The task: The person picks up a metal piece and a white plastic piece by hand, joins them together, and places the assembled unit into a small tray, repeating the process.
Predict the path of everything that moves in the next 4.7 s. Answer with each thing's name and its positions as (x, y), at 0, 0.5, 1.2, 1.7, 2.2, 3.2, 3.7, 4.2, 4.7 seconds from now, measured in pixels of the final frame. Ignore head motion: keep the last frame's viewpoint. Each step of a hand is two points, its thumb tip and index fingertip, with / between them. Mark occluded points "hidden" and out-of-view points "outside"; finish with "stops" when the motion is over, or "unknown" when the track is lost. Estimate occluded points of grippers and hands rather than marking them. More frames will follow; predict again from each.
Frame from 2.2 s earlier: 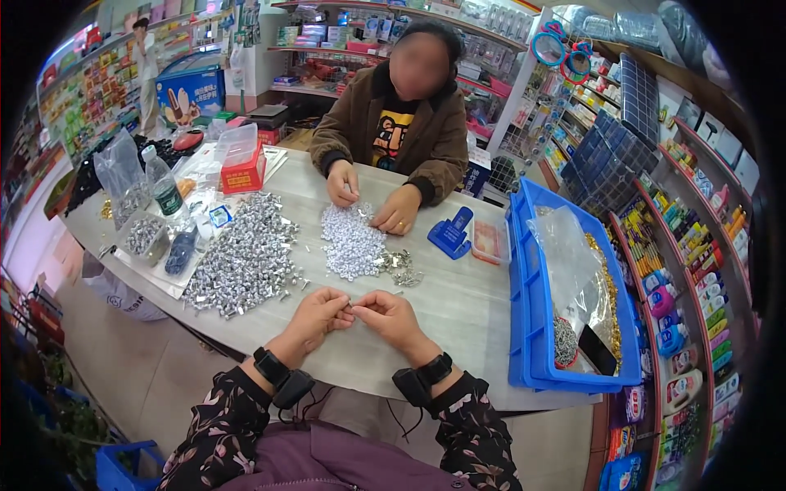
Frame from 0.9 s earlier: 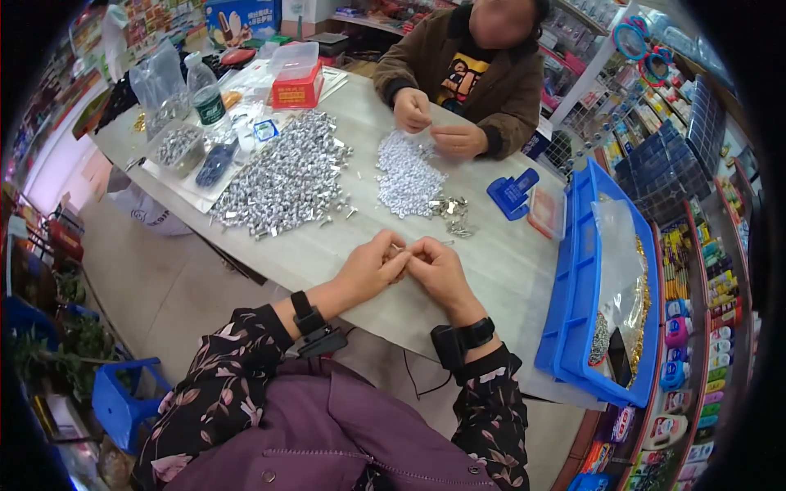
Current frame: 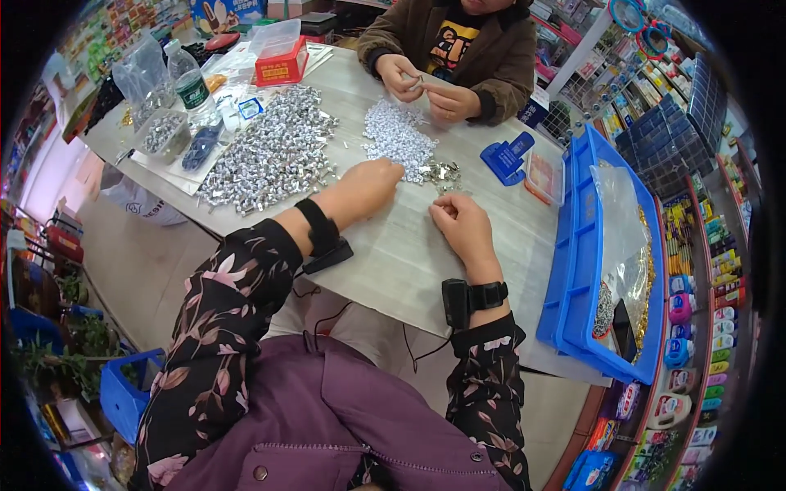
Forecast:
small silver metal piece: hidden (439, 210) (405, 207) (398, 211) (397, 209) hidden hidden hidden hidden
small silver metal piece: hidden hidden hidden hidden hidden hidden (427, 190) (416, 195) (405, 201)
left hand: (389, 186)/(391, 179) (382, 181)/(381, 180) (392, 202)/(400, 205) (389, 198)/(391, 203) (390, 200)/(395, 202) (345, 179)/(339, 169) (378, 182)/(374, 177) (400, 221)/(399, 220) (388, 206)/(390, 204)
right hand: (436, 211)/(441, 208) (447, 210)/(449, 209) (415, 212)/(411, 205) (407, 216)/(404, 210) (404, 216)/(404, 212) (427, 198)/(429, 185) (424, 198)/(429, 195) (428, 196)/(431, 195) (412, 202)/(409, 198)

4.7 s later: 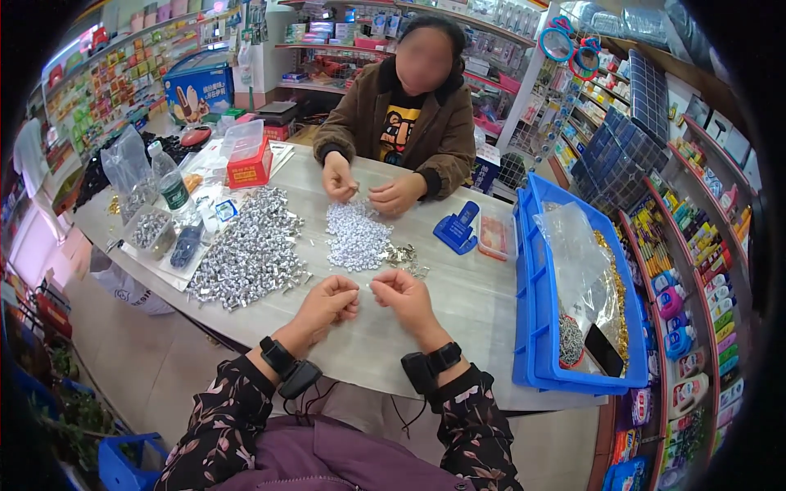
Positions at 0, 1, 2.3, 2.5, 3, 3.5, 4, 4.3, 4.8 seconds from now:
small silver metal piece: (370, 286) (367, 288) (361, 299) (361, 299) (359, 297) hidden hidden hidden hidden
left hand: (355, 293)/(357, 290) (359, 283)/(364, 283) (358, 300)/(357, 297) (357, 298)/(355, 298) (356, 294)/(357, 296) (316, 283)/(311, 279) (305, 272)/(298, 268) (342, 271)/(334, 265) (345, 266)/(344, 261)
right hand: (376, 286)/(373, 282) (376, 293)/(373, 292) (362, 308)/(363, 302) (360, 306)/(362, 304) (359, 305)/(360, 302) (391, 285)/(395, 276) (393, 284)/(397, 281) (392, 284)/(397, 283) (388, 279)/(391, 276)

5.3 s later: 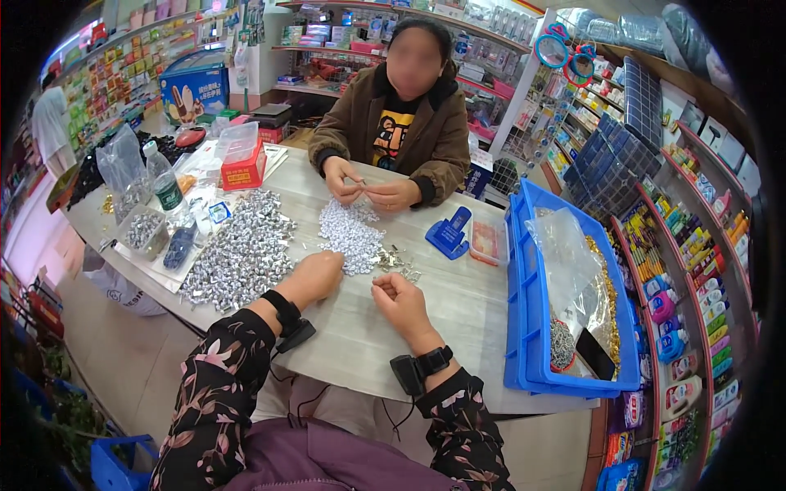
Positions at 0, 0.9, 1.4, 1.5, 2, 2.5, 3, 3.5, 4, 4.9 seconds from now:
small silver metal piece: (373, 282) (346, 303) (343, 301) (345, 299) (345, 300) hidden hidden hidden hidden hidden
left hand: (338, 273)/(333, 269) (334, 293)/(335, 292) (337, 294)/(339, 297) (338, 292)/(339, 297) (342, 302)/(343, 300) (347, 304)/(347, 302) (278, 271)/(271, 265) (328, 279)/(327, 270) (339, 269)/(337, 266) (355, 290)/(356, 293)
right hand: (375, 289)/(377, 284) (353, 309)/(351, 305) (351, 310)/(350, 305) (351, 308)/(351, 303) (349, 311)/(348, 305) (348, 312)/(348, 309) (374, 291)/(377, 285) (377, 292)/(382, 285) (386, 285)/(392, 283) (365, 305)/(361, 302)

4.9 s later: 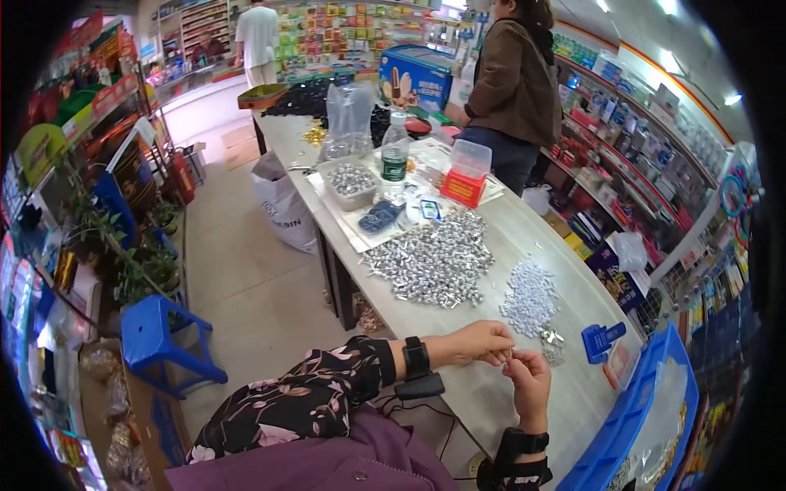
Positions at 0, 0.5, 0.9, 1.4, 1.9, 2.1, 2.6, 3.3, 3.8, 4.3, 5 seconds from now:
small silver metal piece: (511, 354) (511, 350) (494, 345) (470, 282) hidden hidden hidden hidden hidden hidden hidden
small silver metal piece: hidden hidden hidden hidden hidden hidden (545, 359) (548, 356) (525, 360) (519, 359) (510, 352)
left hand: (514, 344)/(511, 347) (508, 340)/(507, 344) (500, 353)/(495, 344) (477, 293)/(474, 285) (498, 314)/(496, 310) (496, 314)/(493, 310) (509, 353)/(510, 351) (509, 358)/(505, 360) (521, 350)/(518, 353) (518, 347)/(517, 350) (507, 357)/(504, 351)
right hand: (514, 361)/(512, 357) (514, 357)/(516, 353) (498, 358)/(499, 353) (540, 359)/(545, 353) (537, 359)/(542, 359) (540, 360)/(544, 361) (543, 362)/(547, 359) (547, 363)/(552, 368) (531, 361)/(534, 363) (523, 364)/(522, 363) (506, 362)/(506, 357)

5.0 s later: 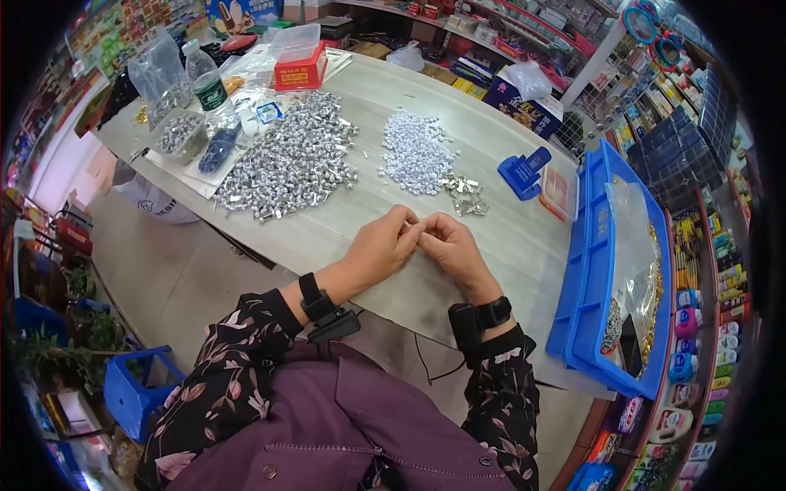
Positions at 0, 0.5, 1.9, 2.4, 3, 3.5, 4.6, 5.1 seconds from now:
small silver metal piece: hidden hidden hidden hidden (457, 210) (422, 223) stops
left hand: (417, 232)/(412, 225) (426, 228)/(418, 222) (379, 181)/(377, 180) (413, 228)/(415, 229) (418, 230)/(421, 228) (415, 217)/(418, 219) (409, 219)/(412, 220) (419, 234)/(415, 231)
right hand: (420, 237)/(418, 231) (425, 233)/(424, 228) (466, 220)/(471, 218) (464, 217)/(471, 220) (465, 213)/(471, 213) (424, 231)/(425, 230) (425, 233)/(425, 229) (417, 237)/(417, 232)

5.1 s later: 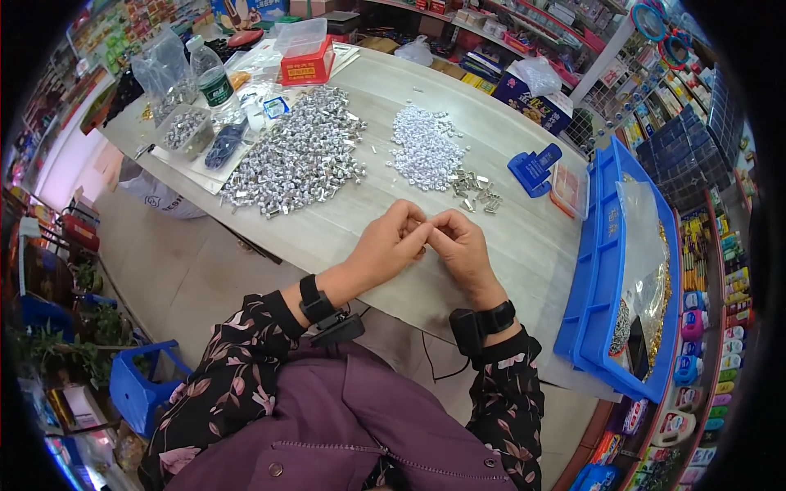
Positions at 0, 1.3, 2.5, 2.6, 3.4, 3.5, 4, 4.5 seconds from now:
pile of white plastic pieces: (426, 147) (426, 147) (423, 169) (423, 170) (424, 172) (424, 171) (430, 201) (434, 197)
left hand: (427, 227)/(422, 225) (372, 144)/(371, 141) (422, 123)/(428, 117) (422, 129)/(429, 122) (433, 133)/(437, 124) (436, 136)/(441, 127) (440, 172)/(445, 156) (410, 162)/(396, 144)
right hand: (425, 230)/(425, 225) (478, 193)/(488, 182) (441, 107)/(438, 104) (435, 103)/(431, 100) (442, 128)/(435, 123) (443, 134)/(435, 128) (445, 162)/(437, 158) (483, 154)/(475, 147)

